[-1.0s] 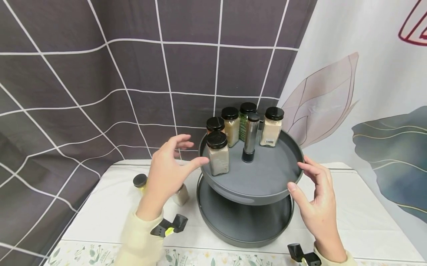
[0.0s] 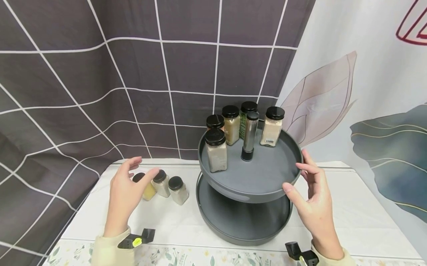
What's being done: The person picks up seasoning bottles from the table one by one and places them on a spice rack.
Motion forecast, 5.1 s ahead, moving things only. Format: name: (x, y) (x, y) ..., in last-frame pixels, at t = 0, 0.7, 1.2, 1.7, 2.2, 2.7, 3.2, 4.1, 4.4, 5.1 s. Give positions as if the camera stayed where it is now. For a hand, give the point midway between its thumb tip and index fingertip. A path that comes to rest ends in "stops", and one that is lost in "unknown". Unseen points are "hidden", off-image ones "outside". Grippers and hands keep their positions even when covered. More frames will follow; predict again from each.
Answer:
yellow spice jar with black lid: (146, 188) (146, 188) (146, 188) (146, 188) (145, 185) (145, 185) (145, 185) (141, 184) (139, 182) (132, 176)
left hand: (150, 164) (138, 175) (138, 179) (141, 182) (141, 185) (140, 186) (140, 186) (137, 184) (134, 182) (126, 176)
right hand: (296, 176) (296, 172) (296, 171) (299, 169) (302, 169) stops

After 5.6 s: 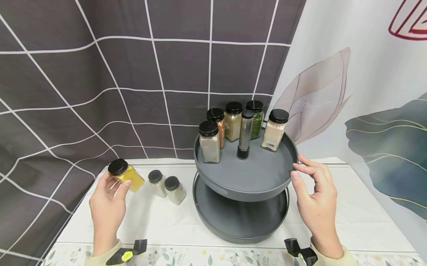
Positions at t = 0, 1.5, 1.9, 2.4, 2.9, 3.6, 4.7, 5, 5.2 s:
yellow spice jar with black lid: (126, 175) (152, 153) (171, 148) (198, 146) (213, 151) (223, 156) stops
left hand: (121, 175) (147, 153) (168, 148) (196, 146) (212, 148) (222, 155) (204, 152) (183, 153) (169, 155)

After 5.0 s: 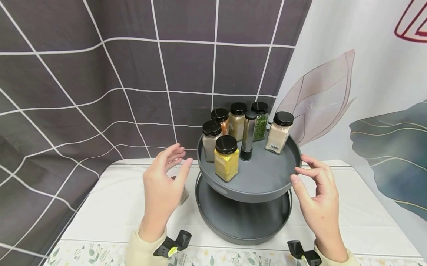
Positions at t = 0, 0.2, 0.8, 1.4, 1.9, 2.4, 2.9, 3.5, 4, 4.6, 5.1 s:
left hand: (187, 153) (173, 155) (152, 168) (150, 173) (153, 176) (157, 178) (159, 179) (160, 181) (161, 180) (161, 180) (157, 179)

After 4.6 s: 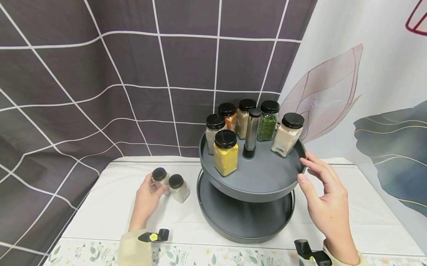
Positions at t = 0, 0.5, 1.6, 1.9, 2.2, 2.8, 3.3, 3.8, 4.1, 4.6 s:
off-white spice jar with black lid: (161, 181) (158, 179) (149, 171) (147, 170) (146, 169) (146, 168) stops
left hand: (162, 179) (158, 177) (148, 169) stops

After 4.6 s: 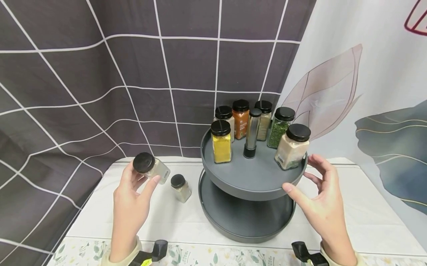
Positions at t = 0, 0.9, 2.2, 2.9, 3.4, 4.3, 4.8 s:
off-white spice jar with black lid: (151, 168) (153, 169) (165, 161) (191, 148) (208, 144) (222, 152) (222, 152)
left hand: (152, 169) (153, 169) (166, 161) (192, 146) (211, 142) (225, 149) (224, 150)

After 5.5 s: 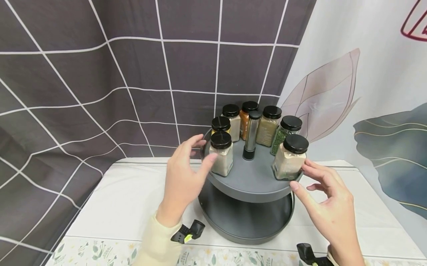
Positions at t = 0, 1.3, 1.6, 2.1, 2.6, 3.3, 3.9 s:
left hand: (211, 145) (166, 166) (170, 169) (177, 175) (179, 182) (182, 185) (183, 189)
right hand: (302, 177) (298, 173) (297, 172) (297, 172) (295, 172) stops

